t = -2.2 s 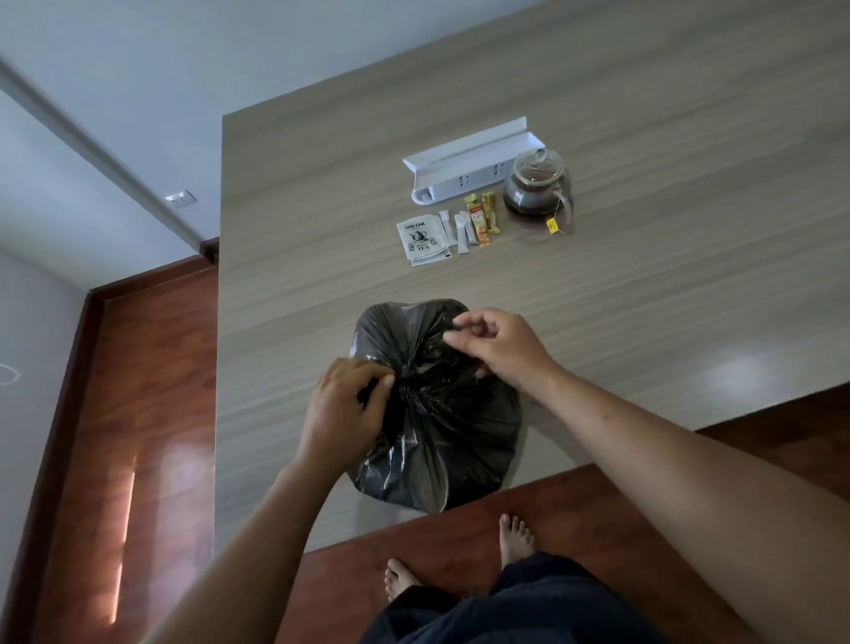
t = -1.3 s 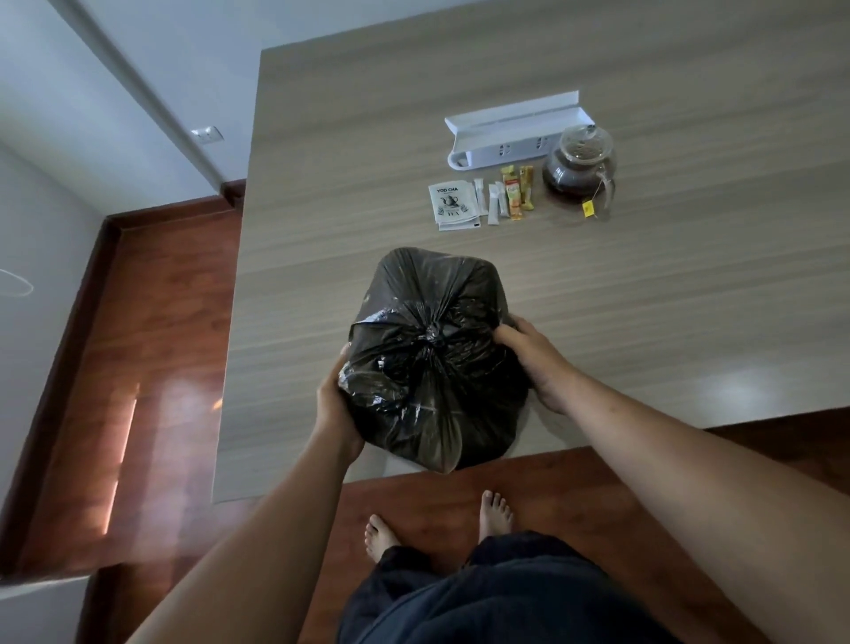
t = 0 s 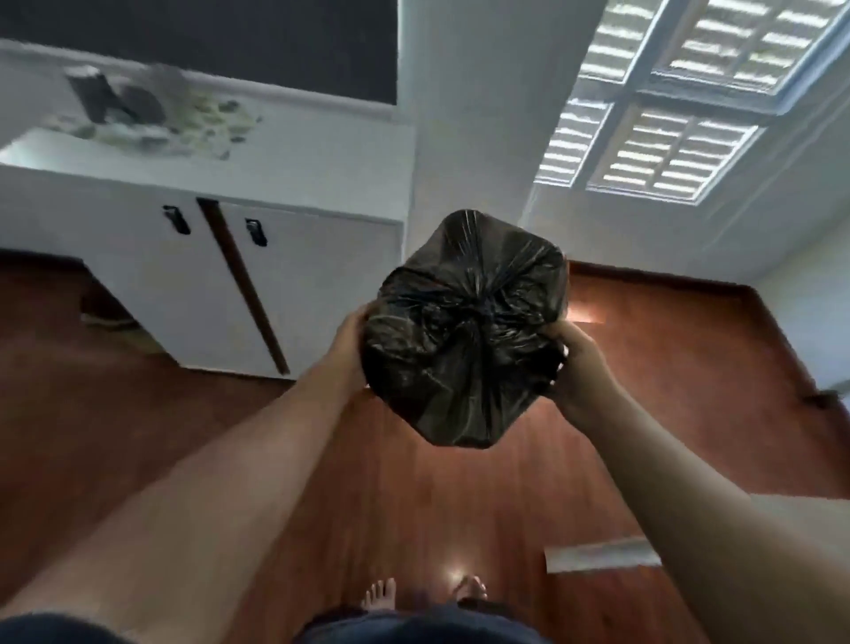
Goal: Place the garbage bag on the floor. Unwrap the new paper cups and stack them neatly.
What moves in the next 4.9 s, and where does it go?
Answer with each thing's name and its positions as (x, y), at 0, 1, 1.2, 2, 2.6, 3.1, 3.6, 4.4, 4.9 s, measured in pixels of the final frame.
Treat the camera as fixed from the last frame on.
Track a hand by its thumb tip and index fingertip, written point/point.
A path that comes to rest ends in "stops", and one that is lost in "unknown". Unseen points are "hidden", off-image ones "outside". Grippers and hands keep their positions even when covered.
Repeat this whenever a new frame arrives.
black garbage bag: (465, 329) (17, 348) outside outside outside (22, 332) (32, 337) (33, 351) (33, 351)
left hand: (384, 315)/(412, 318) outside outside outside outside outside outside outside outside
right hand: (543, 334)/(532, 334) (79, 297)/(70, 306) outside outside outside (58, 316)/(69, 319) (51, 325)/(61, 323) outside outside

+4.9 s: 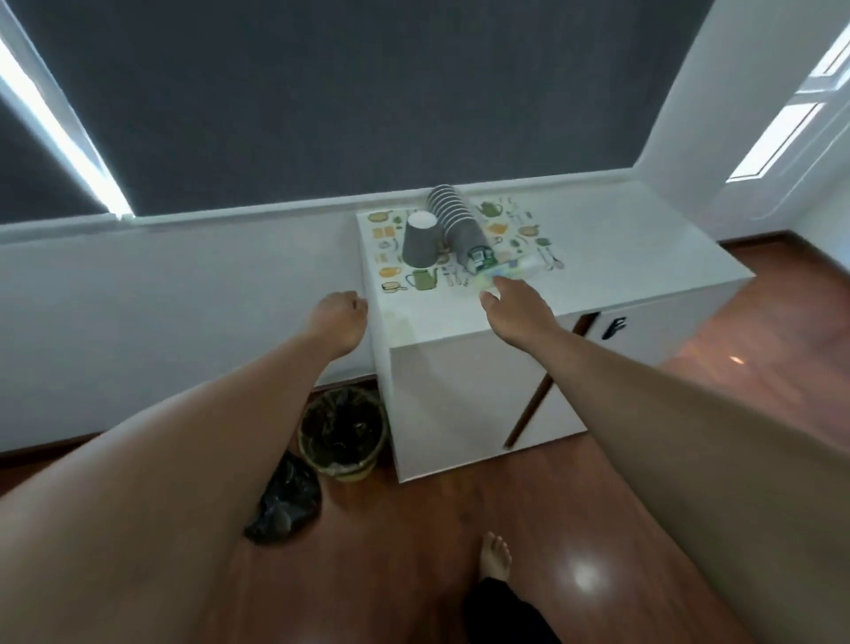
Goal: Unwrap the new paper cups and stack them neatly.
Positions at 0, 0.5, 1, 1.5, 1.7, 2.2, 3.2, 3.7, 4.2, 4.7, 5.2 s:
stack of gray paper cups: (457, 223) (457, 223) (463, 216) (476, 216) (492, 217) (538, 238) (584, 216) (575, 237) (672, 276) (711, 270) (623, 237)
clear plastic cup wrapper with green label: (473, 250) (473, 250) (473, 238) (486, 237) (514, 239) (576, 251) (609, 228) (581, 242) (564, 234) (556, 239) (533, 254)
left hand: (361, 293)/(361, 319) (463, 258)/(464, 284) (439, 260)/(453, 274) (452, 249)/(466, 264) (467, 232)/(478, 254) (548, 193)/(545, 212) (550, 182)/(554, 199) (536, 187)/(543, 203) (510, 199)/(522, 212) (512, 191)/(500, 221) (592, 167)/(587, 190)
right hand: (489, 289)/(499, 279) (527, 250)/(538, 246) (471, 243)/(490, 259) (484, 246)/(496, 250) (523, 234)/(534, 249) (690, 227)/(679, 228) (652, 245)/(650, 239) (636, 273)/(627, 266) (723, 280)/(714, 279) (775, 280)/(755, 278) (685, 225)/(675, 228)

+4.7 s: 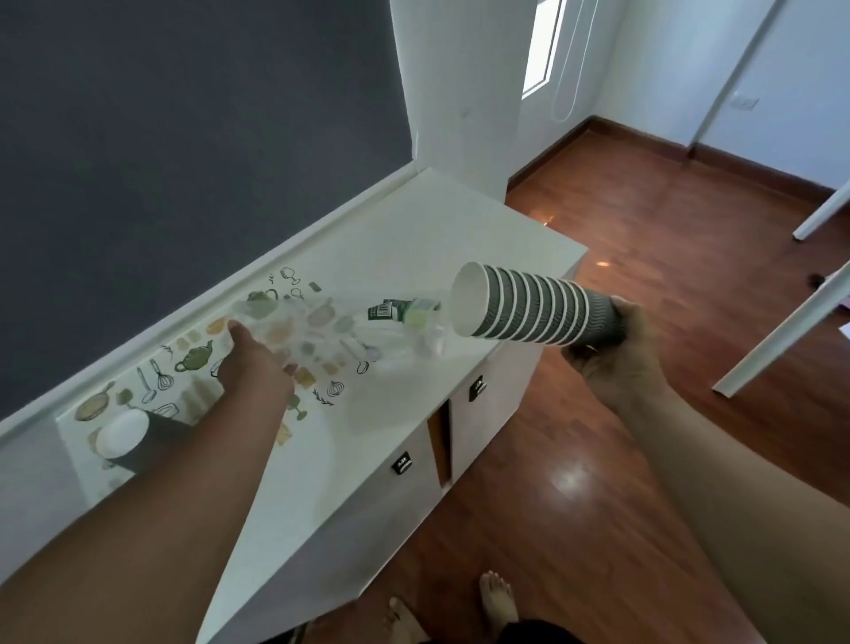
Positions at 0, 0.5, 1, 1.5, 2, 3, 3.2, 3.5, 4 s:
stack of gray paper cups: (534, 307) (415, 314) (329, 325) (187, 323) (82, 357) (103, 419) (106, 421) (103, 419) (112, 430)
clear plastic cup wrapper with green label: (348, 325) (329, 362) stops
left hand: (238, 316)/(257, 349) (303, 280)/(326, 296) (285, 352)/(274, 352) (175, 414)/(141, 367) (131, 446)/(91, 412) (138, 481)/(127, 451) (140, 484)/(134, 457) (152, 478)/(139, 476) (242, 405)/(258, 425)
right hand: (605, 300)/(583, 304) (476, 279)/(469, 282) (385, 261)/(381, 281) (223, 282)/(229, 276) (84, 359)/(91, 305) (145, 440)/(152, 404) (142, 445)/(155, 404) (168, 419)/(177, 389) (331, 307)/(327, 299)

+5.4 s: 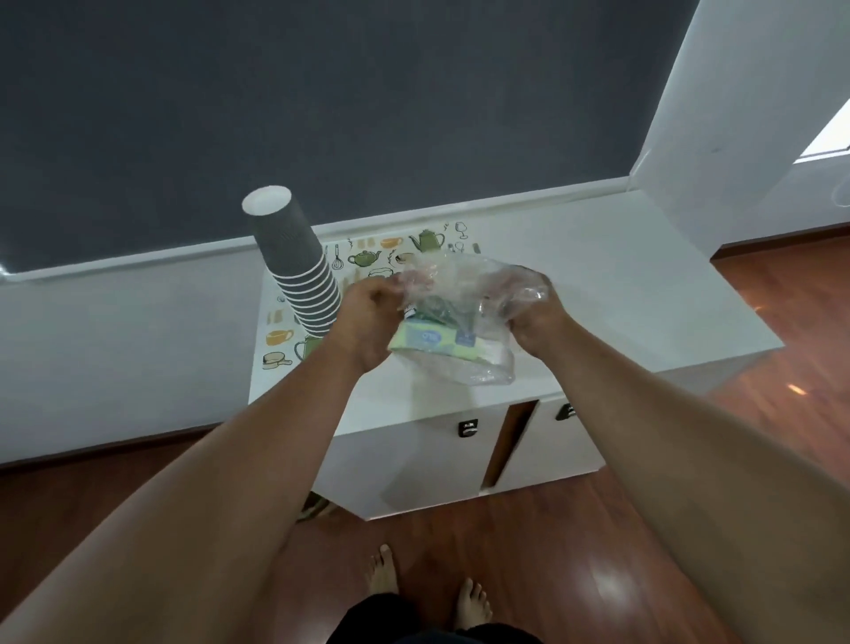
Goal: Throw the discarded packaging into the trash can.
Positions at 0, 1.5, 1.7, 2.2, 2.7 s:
clear plastic cup wrapper with green label: (462, 319) outside outside (75, 437) (210, 449)
left hand: (409, 293)/(428, 277) outside outside (49, 440)/(66, 449) (212, 459)/(197, 459)
right hand: (491, 306)/(486, 293) (111, 495)/(65, 496) (93, 465)/(64, 457) (113, 427)/(125, 404) (241, 443)/(244, 437)

